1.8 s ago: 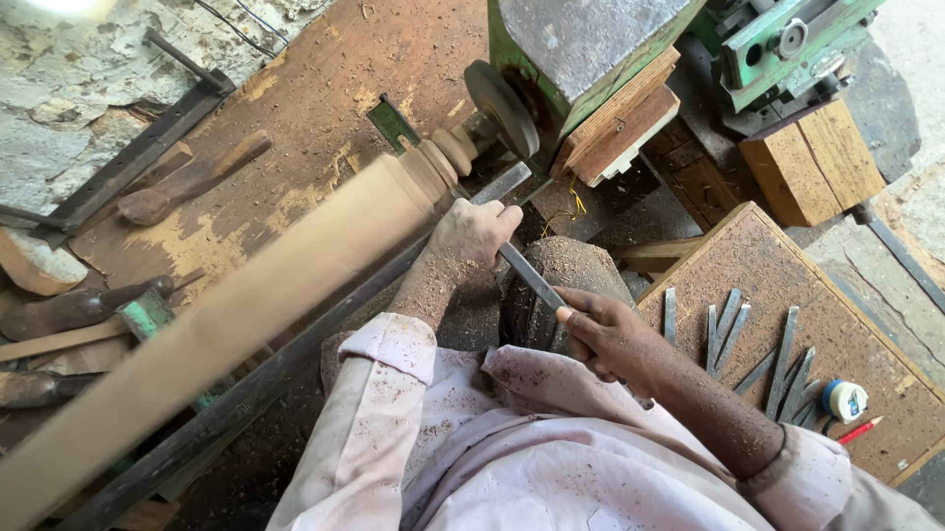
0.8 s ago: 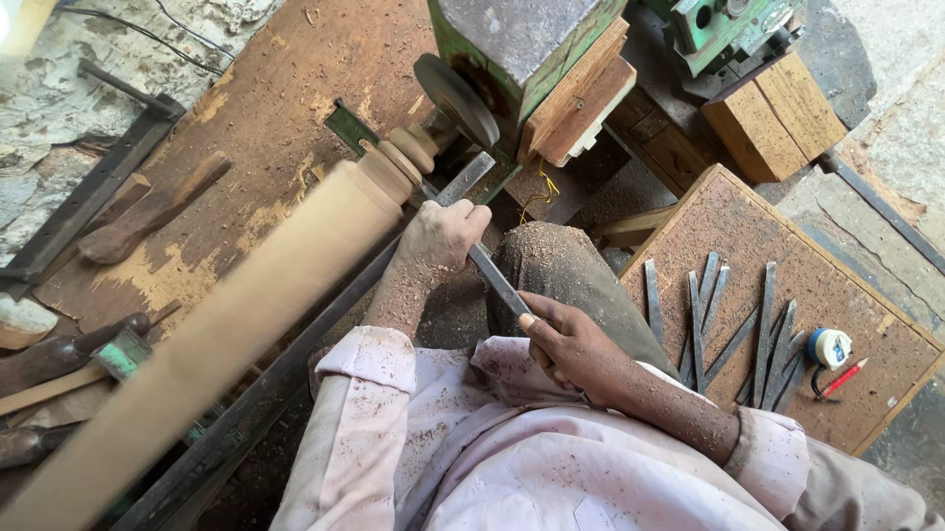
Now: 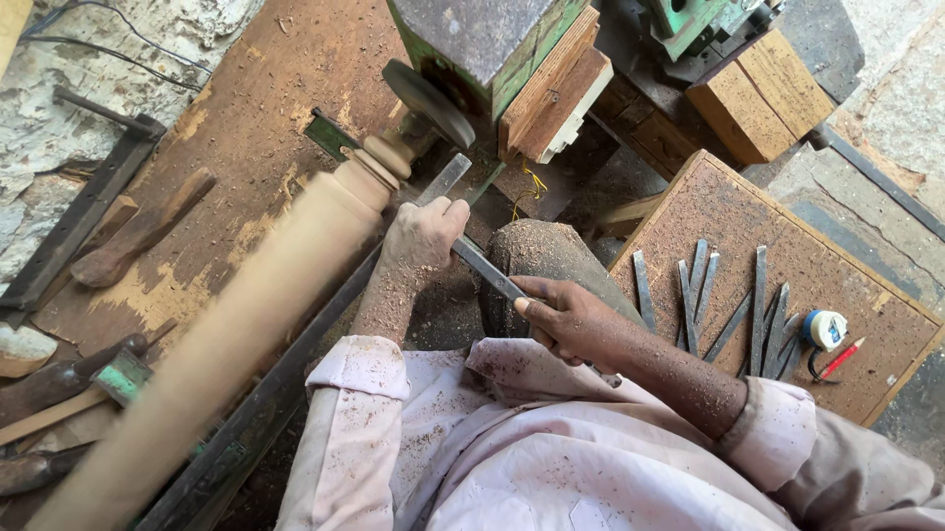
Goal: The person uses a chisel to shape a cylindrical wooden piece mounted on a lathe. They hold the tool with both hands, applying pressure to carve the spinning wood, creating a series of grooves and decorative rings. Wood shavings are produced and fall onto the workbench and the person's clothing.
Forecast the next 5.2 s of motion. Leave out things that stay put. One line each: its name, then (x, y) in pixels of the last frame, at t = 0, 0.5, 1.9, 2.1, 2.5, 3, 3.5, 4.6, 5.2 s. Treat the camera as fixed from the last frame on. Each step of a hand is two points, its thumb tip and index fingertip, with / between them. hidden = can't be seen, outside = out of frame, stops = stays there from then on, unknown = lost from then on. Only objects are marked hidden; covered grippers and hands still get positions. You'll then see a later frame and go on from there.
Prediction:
long flat steel chisel: (498, 279) (510, 260) (506, 268) (499, 273) (494, 281) (498, 274) (514, 255) (708, 238) (530, 274)
left hand: (456, 225)/(453, 224) (462, 221)/(455, 222) (455, 222)/(453, 218) (452, 226)/(453, 219) (452, 224)/(452, 222) (456, 221)/(453, 218) (450, 224)/(454, 214) (617, 298)/(613, 288) (520, 322)/(520, 283)
right hand: (521, 305)/(503, 281) (540, 279)/(525, 258) (530, 291)/(513, 268) (524, 299)/(510, 278) (518, 309)/(501, 288) (521, 298)/(507, 276) (541, 274)/(521, 253) (692, 259)/(627, 247) (556, 278)/(549, 300)

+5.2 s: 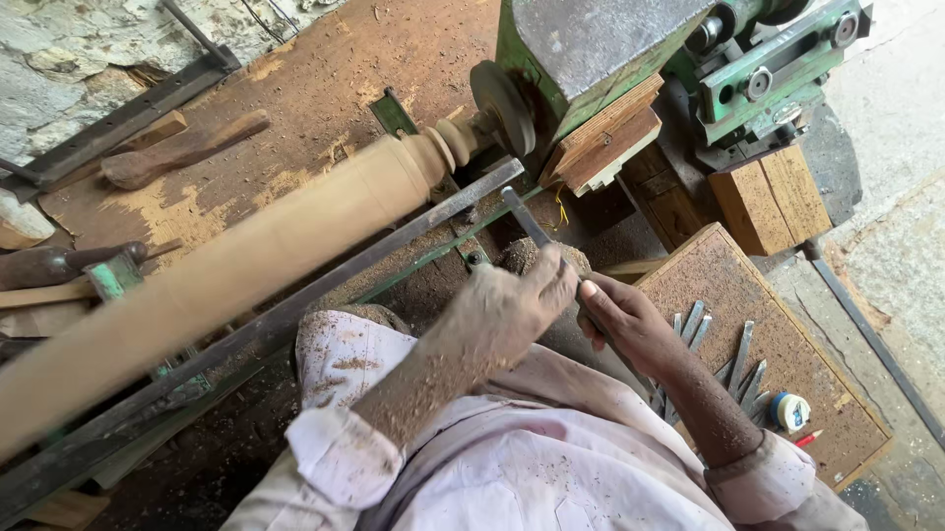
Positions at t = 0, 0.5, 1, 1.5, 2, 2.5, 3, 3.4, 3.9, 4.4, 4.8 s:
long flat steel chisel: (565, 271) (540, 267) (538, 269) (531, 272) (522, 274) (515, 277) (511, 278) (511, 274) (517, 268) (529, 260) (535, 260)
left hand: (547, 309)/(559, 273) (516, 242)/(512, 240) (504, 228)/(496, 230) (504, 229)/(497, 226) (499, 228)/(496, 223) (496, 225)/(497, 222) (488, 230)/(493, 222) (489, 232)/(493, 221) (496, 224)/(494, 217) (494, 214)/(495, 214) (492, 214)/(494, 212)
right hand: (586, 284)/(570, 305) (551, 288)/(549, 264) (559, 288)/(544, 270) (552, 293)/(537, 273) (539, 298)/(532, 277) (530, 304)/(523, 283) (525, 302)/(518, 282) (525, 300)/(518, 279) (533, 293)/(526, 273) (547, 284)/(536, 261) (552, 279)/(541, 262)

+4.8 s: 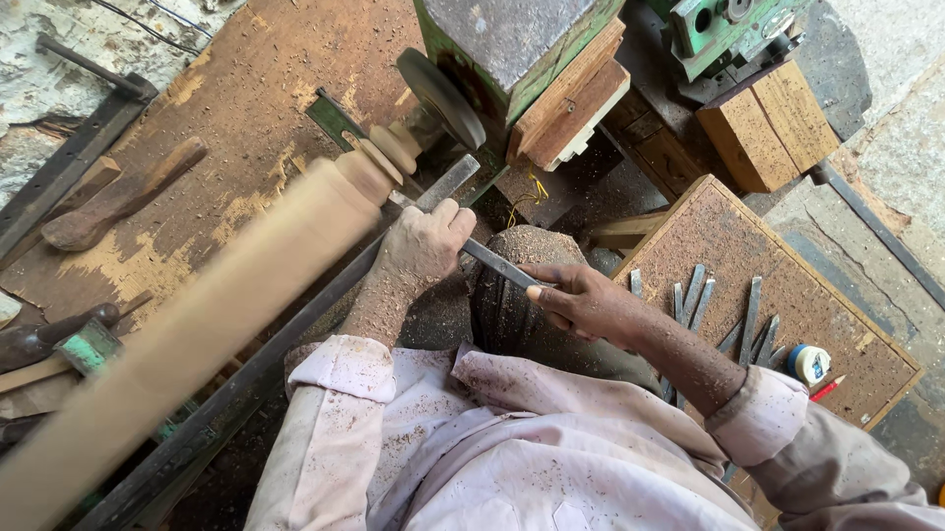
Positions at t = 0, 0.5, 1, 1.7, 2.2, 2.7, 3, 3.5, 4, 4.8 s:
long flat steel chisel: (509, 271) (509, 268) (509, 267) (515, 266) (511, 269) (501, 275) (496, 282) (500, 290) (497, 285) (507, 270)
right hand: (531, 292)/(517, 269) (532, 290)/(517, 267) (537, 287)/(520, 267) (534, 287)/(521, 266) (531, 293)/(514, 270) (522, 305)/(510, 279) (514, 317)/(506, 290) unknown

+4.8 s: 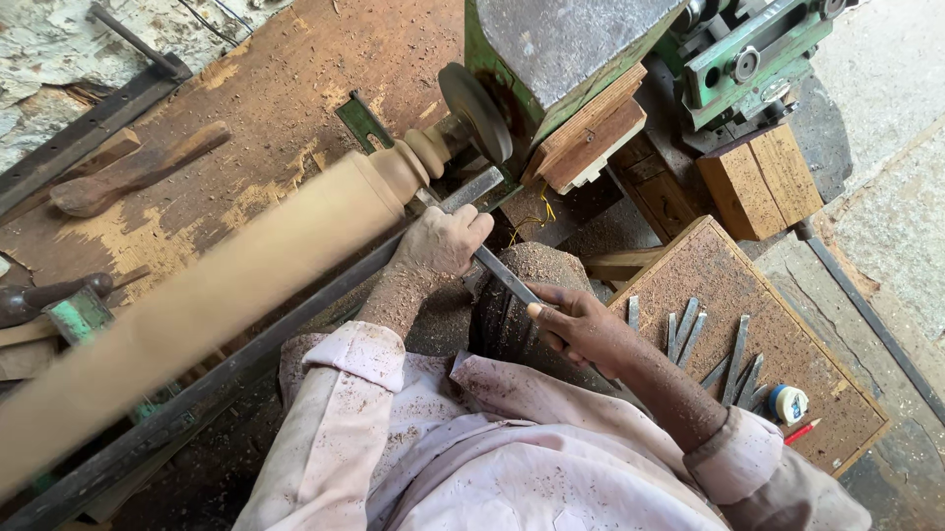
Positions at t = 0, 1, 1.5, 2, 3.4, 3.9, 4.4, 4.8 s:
long flat steel chisel: (511, 282) (519, 278) (538, 304) (741, 376) (717, 351) stops
short narrow steel chisel: (670, 339) (670, 339) (670, 339) (670, 339) (849, 430) (560, 286) (514, 222) (512, 216)
left hand: (473, 236)/(475, 231) (473, 233)/(472, 233) (493, 254)/(496, 248) (516, 349)/(526, 317) (437, 350)/(444, 336) (503, 316)/(543, 270) (480, 270)/(491, 246) (479, 264)/(490, 237)
right hand: (532, 310)/(516, 291) (540, 300)/(527, 277) (562, 325)/(547, 306) (730, 400)/(723, 401) (693, 402)/(698, 393) (533, 316)/(535, 295) (500, 293)/(502, 309) (494, 282)/(492, 304)

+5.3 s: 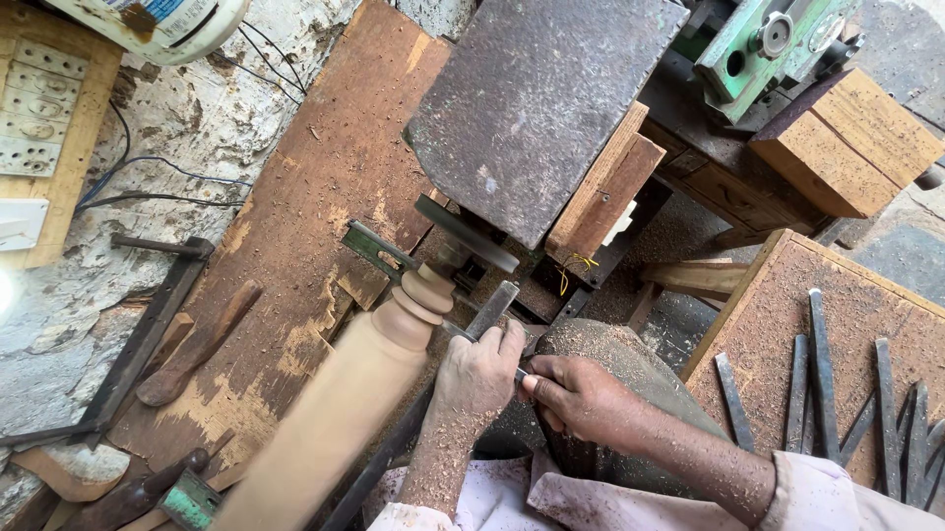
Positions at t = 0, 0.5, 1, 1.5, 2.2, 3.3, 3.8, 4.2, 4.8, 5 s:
short narrow steel chisel: (508, 369) (509, 359) (510, 335) (505, 326) (517, 427) (489, 393) (487, 394) (486, 394) (483, 393) (482, 385)
left hand: (511, 355)/(513, 322) (512, 350)/(514, 316) (527, 339)/(528, 307) (527, 330)/(524, 303) (540, 402)/(558, 379) (546, 373)/(520, 361) (543, 372)/(518, 365) (540, 372)/(514, 368) (537, 369)/(510, 365) (532, 367)/(507, 363)
right hand: (525, 381)/(530, 405) (525, 369)/(532, 391) (534, 344)/(539, 350) (530, 334)/(536, 344) (555, 439)/(531, 354) (518, 382)/(523, 406) (517, 384)/(526, 411) (513, 386)/(523, 410) (510, 383)/(518, 404) (516, 392)/(513, 402)

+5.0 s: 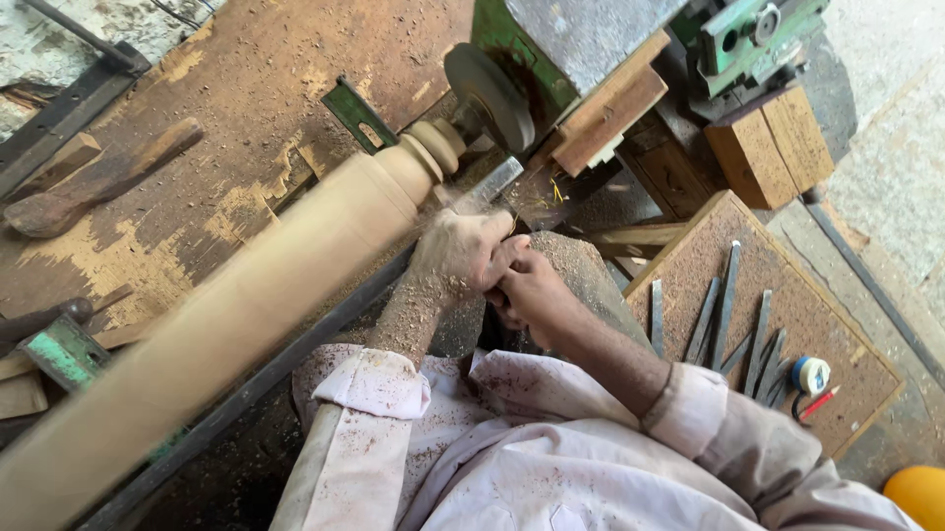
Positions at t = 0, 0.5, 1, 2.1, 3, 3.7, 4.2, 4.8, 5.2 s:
left hand: (526, 239)/(495, 240) (523, 238)/(492, 240) (523, 237)/(494, 237) (520, 240)/(494, 233) (518, 237)/(494, 229) (516, 238)/(492, 227) (514, 239)/(492, 228) (512, 243)/(492, 235) (510, 248)/(491, 236)
right hand: (490, 278)/(487, 284) (484, 267)/(486, 284) (482, 268)/(487, 282) (496, 254)/(495, 263) (501, 249)/(500, 259) (500, 248)/(500, 259) (498, 250)/(493, 261) (498, 261)/(493, 268) (492, 263)/(484, 271)

